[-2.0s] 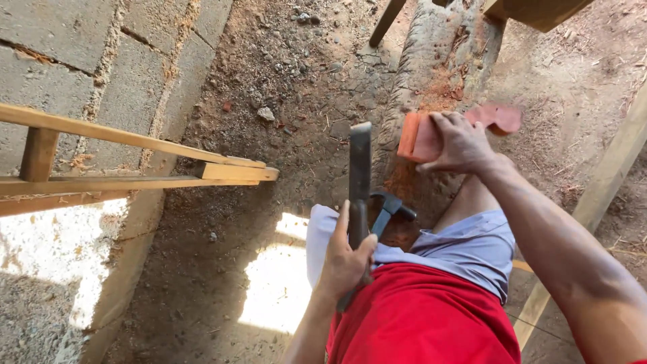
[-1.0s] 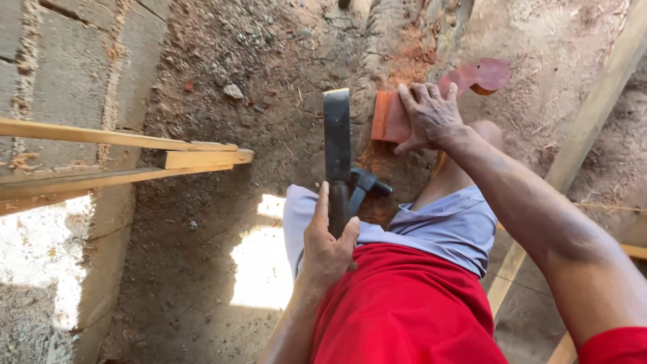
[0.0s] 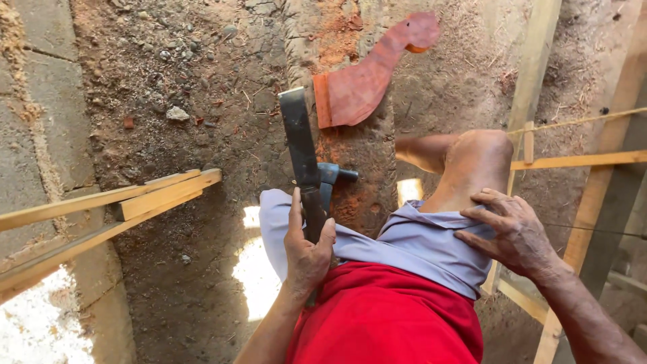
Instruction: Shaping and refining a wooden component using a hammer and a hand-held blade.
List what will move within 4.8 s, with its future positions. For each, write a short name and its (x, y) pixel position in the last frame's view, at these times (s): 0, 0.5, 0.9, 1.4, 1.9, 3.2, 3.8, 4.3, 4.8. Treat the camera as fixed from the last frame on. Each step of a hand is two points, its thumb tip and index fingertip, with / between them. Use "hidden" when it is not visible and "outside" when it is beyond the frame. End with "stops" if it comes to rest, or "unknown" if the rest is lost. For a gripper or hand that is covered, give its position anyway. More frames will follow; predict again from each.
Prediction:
wide flat chisel: (306, 174) (302, 179) (308, 182) (307, 171) (310, 203) (270, 68) (295, 82) (307, 86) (310, 65)
claw hammer: (326, 198) (326, 198) (326, 198) (326, 198) hidden (308, 204) (149, 197) (181, 132) (259, 216)
left hand: (332, 222)/(299, 187) (328, 227)/(295, 194) (331, 227)/(298, 193) (329, 206)/(305, 172) (314, 189)/(321, 169) (308, 218)/(300, 193) (206, 227)/(132, 200) (228, 182)/(163, 144) (284, 221)/(246, 190)
right hand: (462, 238)/(466, 212) (446, 179)/(461, 161) (447, 180)/(463, 174) (444, 133)/(447, 135) (322, 233)/(285, 219) (225, 71)/(256, 78) (260, 95)/(269, 91) (277, 97)/(289, 94) (275, 60)/(289, 61)

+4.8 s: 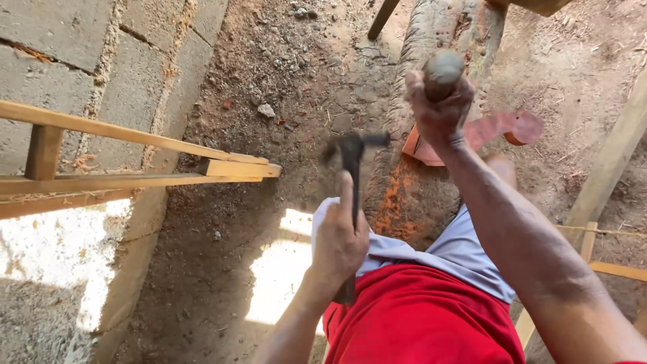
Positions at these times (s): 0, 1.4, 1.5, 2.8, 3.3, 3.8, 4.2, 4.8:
curved reddish wooden piece: (471, 134) (471, 134) (471, 134) (471, 144) (464, 145) (478, 146) (480, 144) (475, 143)
wide flat chisel: (440, 89) (391, 198) (391, 199) (367, 203) (375, 192) (388, 197) (392, 203) (392, 205)
claw hammer: (350, 197) (404, 206) stops
left hand: (362, 213)/(343, 173) (277, 328)/(298, 310) (300, 288)/(317, 277) (375, 255)/(353, 209) (381, 248)/(362, 206) (386, 246)/(371, 207) (389, 244)/(377, 215) (386, 249)/(375, 219)
right hand: (412, 76)/(422, 81) (355, 253)/(370, 239) (356, 255)/(372, 242) (472, 165)/(448, 122) (460, 167)/(445, 124) (435, 187)/(448, 127) stops

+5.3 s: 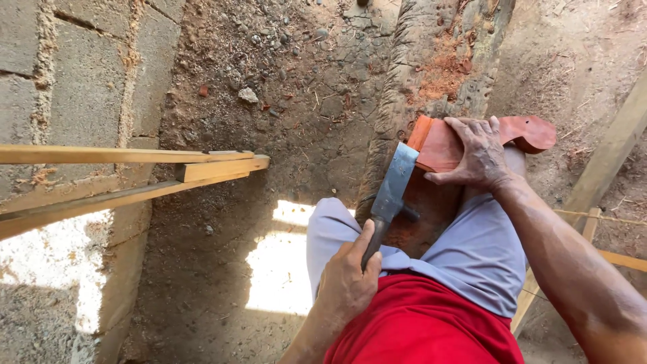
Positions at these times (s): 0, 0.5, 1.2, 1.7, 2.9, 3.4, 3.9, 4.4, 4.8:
wide flat chisel: (385, 208) (385, 206) (387, 194) (386, 194) (390, 179) (361, 207) (374, 214) (381, 214) (380, 212)
left hand: (378, 254)/(370, 219) (378, 249)/(370, 216) (381, 238)/(373, 205) (380, 237)/(372, 204) (384, 218)/(376, 186) (356, 253)/(347, 219) (366, 258)/(358, 225) (373, 259)/(363, 226) (373, 259)/(363, 225)

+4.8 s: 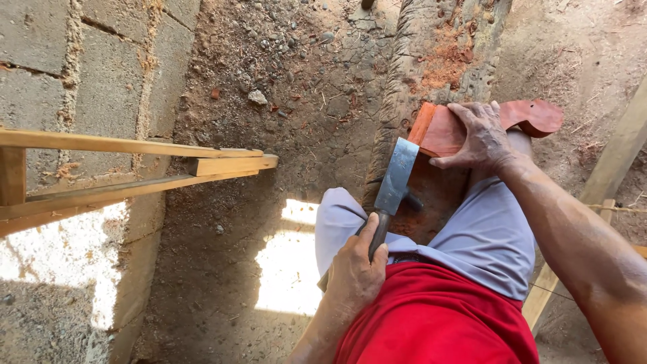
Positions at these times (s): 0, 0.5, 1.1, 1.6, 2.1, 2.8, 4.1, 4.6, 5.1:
curved reddish wooden piece: (481, 124) (483, 123) (485, 129) (484, 128) (491, 128) (491, 128) (447, 138) (483, 114) (480, 124)
wide flat chisel: (388, 202) (390, 198) (391, 200) (391, 193) (397, 182) (398, 181) hidden (390, 164) (395, 161)
left hand: (382, 247)/(371, 215) (382, 242)/(373, 211) (382, 242)/(373, 211) (381, 239)/(372, 208) (388, 223)/(380, 193) (390, 219)/(381, 190) unknown
right hand: (437, 166)/(451, 106) (440, 164)/(454, 104) (437, 168)/(452, 110) (435, 167)/(452, 108) (438, 167)/(456, 107) (437, 166)/(453, 108) (403, 167)/(418, 122) (431, 152)/(447, 96) (430, 163)/(443, 107)

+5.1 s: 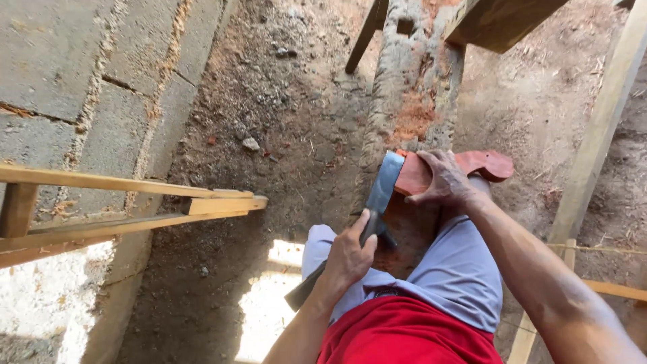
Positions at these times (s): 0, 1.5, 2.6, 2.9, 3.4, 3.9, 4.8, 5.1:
curved reddish wooden piece: (452, 169) (445, 139) (458, 192) (456, 199) (461, 203) (459, 199) (469, 187) (476, 188)
wide flat chisel: (377, 202) (345, 223) (352, 175) (370, 184) (365, 186) (367, 185) (363, 192) (359, 190)
left hand: (372, 240)/(363, 214) (353, 263)/(336, 235) (365, 217)/(344, 193) (378, 226)/(361, 200) (378, 226)/(358, 203) (378, 226)/(359, 202) (370, 232)/(354, 207) (366, 229)/(351, 204)
right hand: (411, 203)/(419, 154) (424, 162)/(437, 116) (436, 180)/(438, 156) (436, 188)/(438, 164) (436, 187)/(440, 165) (441, 185)/(440, 166) (460, 166)/(458, 146) (469, 165)/(462, 146)

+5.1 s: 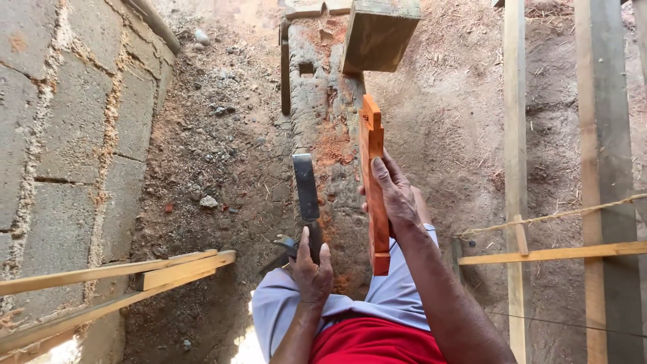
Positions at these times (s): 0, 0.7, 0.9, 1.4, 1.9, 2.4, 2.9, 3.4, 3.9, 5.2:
curved reddish wooden piece: (373, 185) (381, 190) (382, 191) (376, 194) (369, 197) (367, 215) (360, 170) (354, 174) (354, 174) (371, 172)
claw hammer: (282, 255) (282, 255) (282, 255) (282, 255) (282, 255) (282, 255) (282, 255) (282, 255) (289, 248) (338, 248)
left hand: (325, 247)/(305, 228) (325, 246)/(304, 226) (326, 246)/(306, 226) (326, 246)/(305, 226) (327, 245)/(306, 226) (327, 243)/(305, 224) (329, 243)/(306, 225) (331, 244)/(308, 227) (330, 243)/(309, 225) (325, 266)/(301, 238)
right hand: (378, 165)/(376, 148) (384, 167)/(380, 153) (384, 167)/(378, 155) (384, 173)/(373, 163) (372, 182)/(365, 184) (372, 197)/(363, 198) (345, 176)/(369, 153) (340, 249)/(331, 236) (330, 242)/(318, 234) (358, 186)/(378, 146)

